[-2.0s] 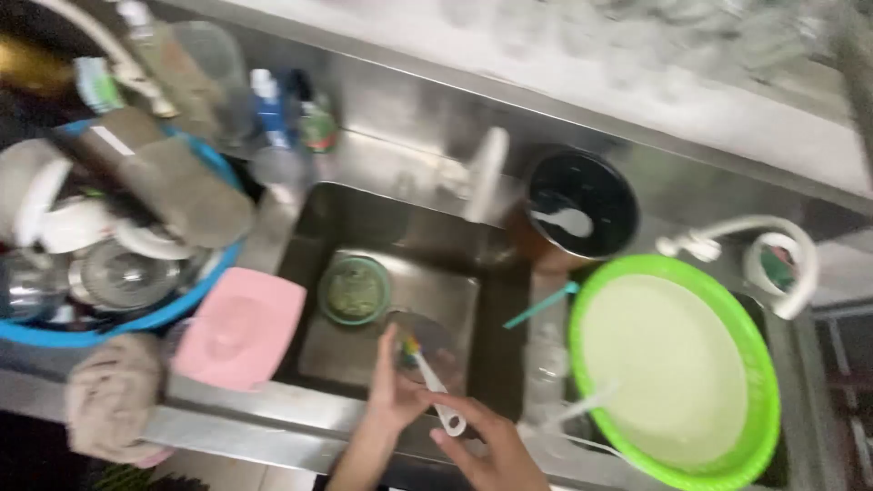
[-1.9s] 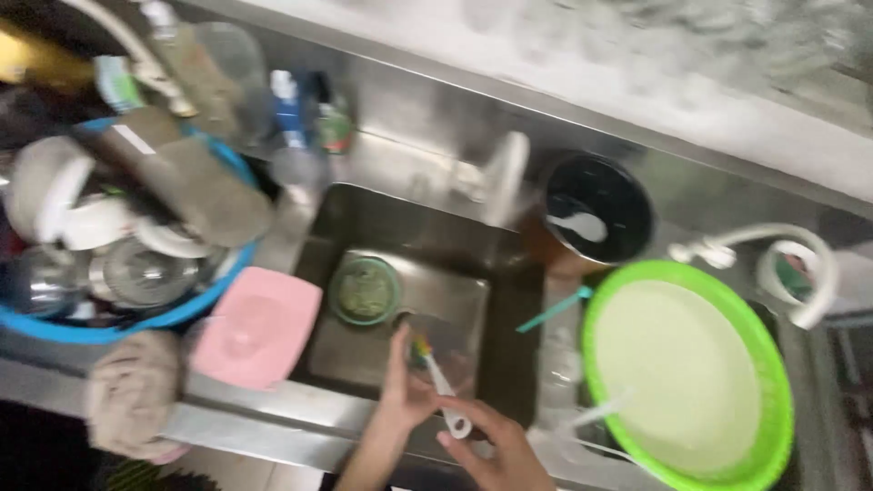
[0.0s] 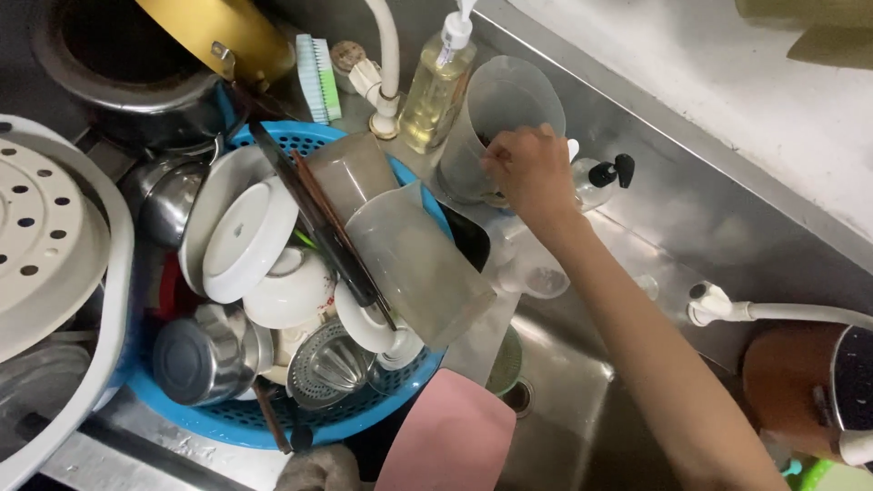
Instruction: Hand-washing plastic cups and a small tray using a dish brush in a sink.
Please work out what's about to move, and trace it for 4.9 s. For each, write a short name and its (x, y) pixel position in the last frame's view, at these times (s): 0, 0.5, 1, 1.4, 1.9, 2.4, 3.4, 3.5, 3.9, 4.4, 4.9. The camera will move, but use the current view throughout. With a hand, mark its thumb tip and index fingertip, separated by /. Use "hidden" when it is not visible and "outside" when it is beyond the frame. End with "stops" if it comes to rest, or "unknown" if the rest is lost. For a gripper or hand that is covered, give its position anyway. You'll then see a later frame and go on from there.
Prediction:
rainbow sponge brush with white handle: hidden hidden (561, 427) (494, 122) (493, 75) (478, 67) (669, 335) (796, 450) outside outside outside
tall clear drinking glass: hidden hidden (442, 379) (428, 138) (438, 91) (430, 86) (553, 257) (595, 305) (725, 437) outside outside
right hand: (489, 165)/(494, 156) (504, 7)/outside outside (480, 4)/outside (476, 17)/(470, 19) (461, 41)/(464, 38) (681, 339)/(672, 309) outside/(817, 454) outside outside outside

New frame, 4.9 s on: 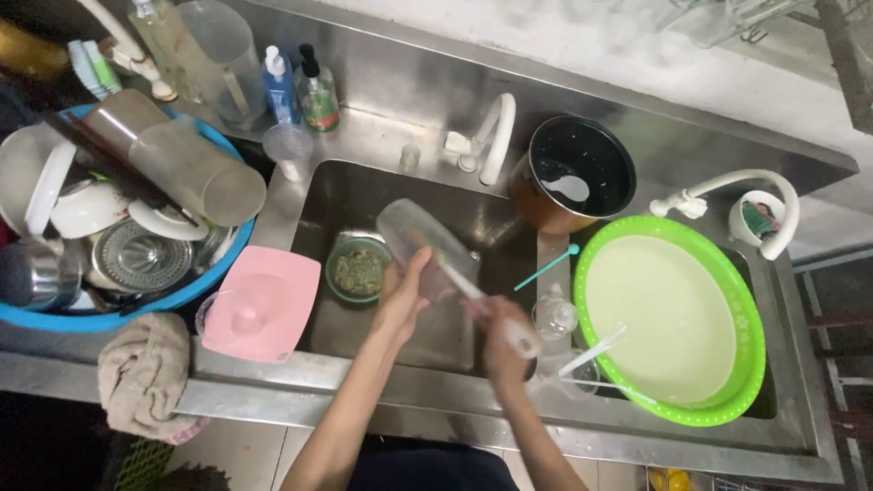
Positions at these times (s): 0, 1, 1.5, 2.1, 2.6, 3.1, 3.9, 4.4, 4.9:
rainbow sponge brush with white handle: (464, 285) (463, 300) (454, 267) (454, 261) (453, 258) (416, 273) (472, 305) (493, 291) (517, 275)
tall clear drinking glass: (423, 245) (410, 243) (405, 228) (439, 216) (422, 207) (410, 239) (382, 127) stops
left hand: (429, 238)/(412, 246) (422, 251)/(402, 239) (434, 225)/(384, 224) (463, 218)/(408, 213) (438, 205)/(390, 211) (419, 239)/(404, 235) (360, 117)/(386, 140) (405, 178)/(403, 187) (412, 168)/(414, 174)
right hand: (503, 300)/(483, 311) (495, 335)/(487, 321) (468, 293)/(469, 312) (455, 285)/(448, 303) (460, 298)/(452, 308) (439, 311)/(422, 314) (482, 327)/(485, 350) unknown

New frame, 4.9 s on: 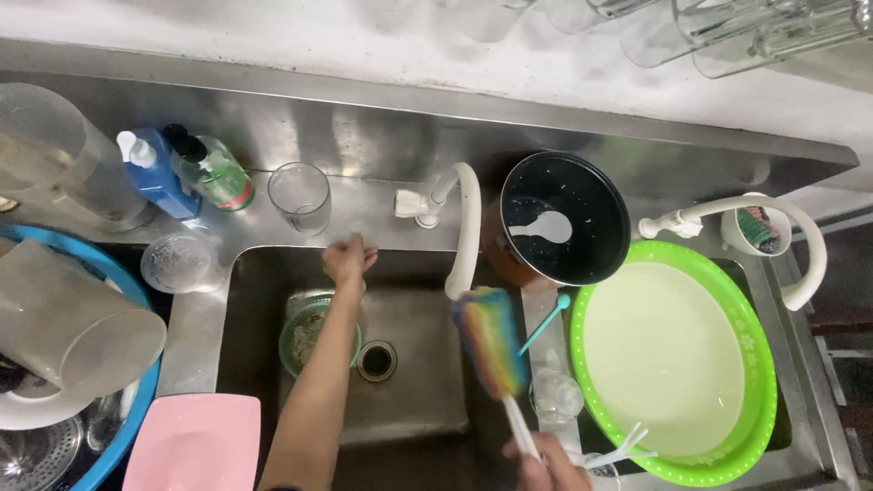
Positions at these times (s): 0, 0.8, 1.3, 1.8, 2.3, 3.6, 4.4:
rainbow sponge brush with white handle: (509, 400) (435, 435) (425, 444) (413, 437) (434, 441) (455, 461) (426, 444)
small clear shot glass: (357, 235) (374, 394) (364, 442) (365, 395) (402, 370) (408, 401) (359, 419)
left hand: (357, 236)/(362, 242) (372, 373)/(387, 354) (366, 406)/(382, 386) (378, 350)/(380, 342) (417, 345)/(434, 346) (413, 354)/(418, 335) (391, 363)/(398, 349)
right hand: (532, 456)/(510, 453) (475, 477)/(477, 471) (462, 485)/(444, 468) (427, 480)/(420, 435) (444, 487)/(441, 437) (473, 476)/(440, 455) (440, 488)/(437, 440)

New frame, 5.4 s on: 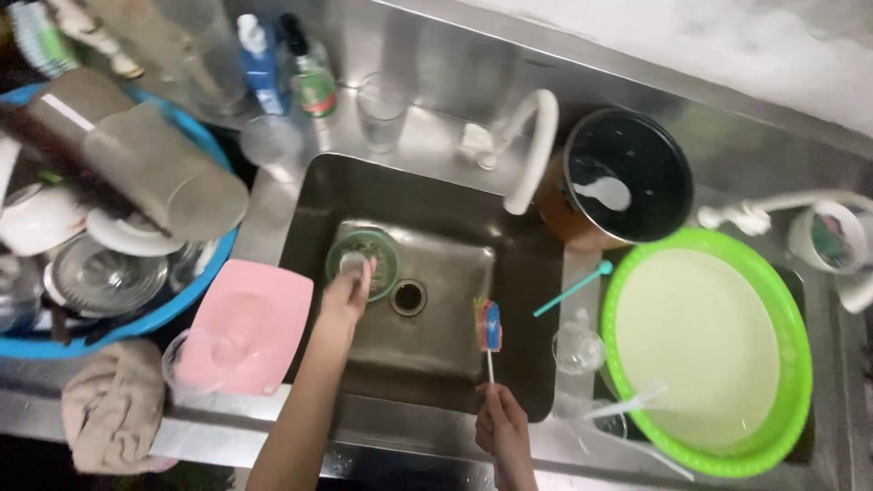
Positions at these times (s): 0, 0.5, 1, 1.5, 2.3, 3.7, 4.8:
rainbow sponge brush with white handle: (490, 361) (509, 353) (569, 380) (557, 349) (531, 281) (607, 309) (522, 346)
small clear shot glass: (353, 266) (443, 256) (579, 269) stops
clear ribbed plastic cup: (273, 146) (273, 146) (273, 146) (273, 146) (426, 253) (376, 343) (401, 324)
clear ribbed plastic cup: hidden hidden hidden hidden (434, 240) (513, 277) (456, 318)
left hand: (361, 272)/(355, 260) (447, 267)/(447, 262) (573, 270)/(573, 263) (340, 178)/(292, 191) (439, 285)/(411, 240) (405, 366)/(377, 330) (400, 355)/(438, 323)
right hand: (492, 388)/(476, 395) (512, 380)/(496, 388) (569, 417)/(549, 424) unknown

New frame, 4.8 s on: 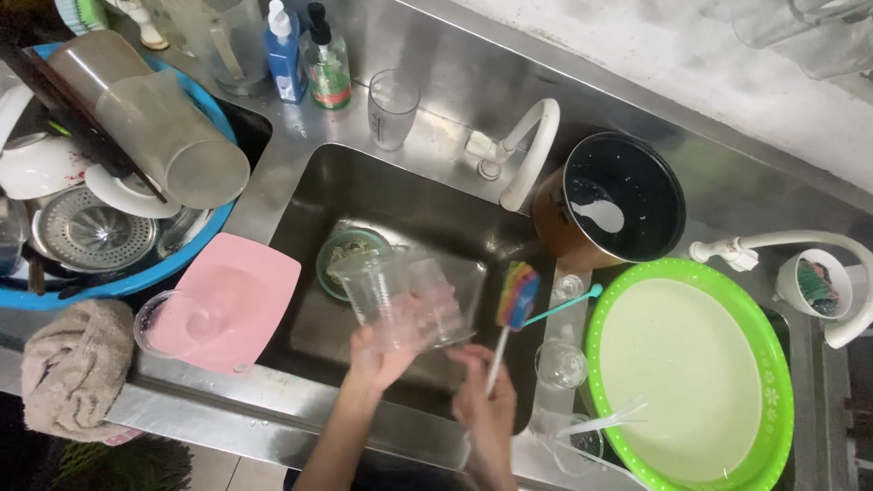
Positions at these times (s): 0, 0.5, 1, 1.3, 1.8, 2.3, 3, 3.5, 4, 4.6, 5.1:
rainbow sponge brush with white handle: (501, 344) (496, 336) (476, 319) (463, 323) (468, 301) (482, 310) (445, 331) (453, 314) (460, 319) (462, 339) (495, 327)
clear ribbed plastic cup: (379, 296) (379, 292) (365, 284) (367, 284) (387, 273) (384, 326) (402, 324) (437, 355) (368, 288) (362, 248) (386, 251)
clear ribbed plastic cup: (436, 303) (420, 335) (398, 329) (404, 316) (426, 303) (458, 288) (430, 285) (398, 292) (410, 291) (418, 258) (425, 276)
left hand: (375, 332)/(418, 307) (347, 321)/(424, 292) (330, 306)/(362, 321) (337, 290)/(383, 289) (370, 296)/(396, 294) (398, 352)/(405, 309) (427, 361)/(428, 335) (431, 391)/(437, 346) (397, 324)/(392, 302) (393, 277)/(391, 259) (407, 290)/(402, 266)
right hand: (473, 358)/(465, 355) (500, 362)/(501, 373) (485, 345)/(491, 347) (474, 345)/(483, 350) (434, 330)/(443, 304) (452, 310)/(463, 299) (450, 358)/(453, 332) (463, 348)/(464, 321) (466, 345)/(467, 315) (475, 359)/(473, 333) (502, 358)/(506, 326)

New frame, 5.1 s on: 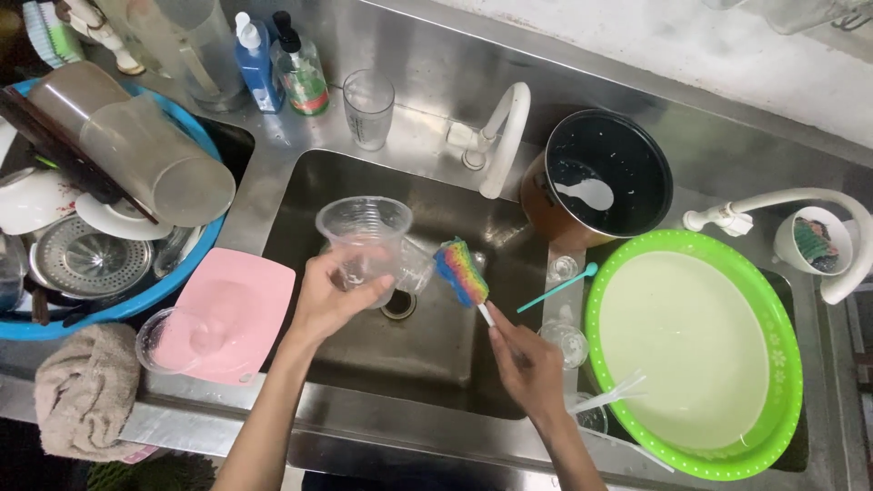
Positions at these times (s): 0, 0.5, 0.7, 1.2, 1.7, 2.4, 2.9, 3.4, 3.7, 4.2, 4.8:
rainbow sponge brush with white handle: (483, 308) (471, 327) (473, 318) (459, 351) (467, 326) (485, 300) (471, 319) (480, 308) (475, 301) (493, 326) (479, 316)
clear ribbed plastic cup: (364, 243) (352, 269) (346, 276) (330, 256) (358, 258) (424, 292) (368, 252) (380, 248) (387, 251) stops
clear ribbed plastic cup: (408, 265) (406, 315) (409, 332) (396, 287) (420, 265) (387, 255) (432, 271) (440, 273) (448, 297) (440, 265) (440, 292)
left hand: (390, 279)/(385, 257) (362, 314)/(382, 284) (341, 312)/(375, 292) (324, 271)/(359, 248) (373, 261)/(392, 253) (402, 273)/(423, 278) (359, 254)/(394, 269) (364, 253)/(398, 264) (368, 254)/(405, 274) (411, 290)/(412, 260) (391, 314)/(414, 276)
right hand: (492, 338)/(494, 306) (487, 345)/(476, 318) (488, 343)/(474, 318) (477, 358)/(464, 337) (479, 345)/(475, 318) (488, 326)/(493, 298) (479, 333)/(477, 309) (478, 332)/(484, 301) (477, 332)/(480, 303) (499, 348)/(503, 316) (499, 332)/(511, 337)

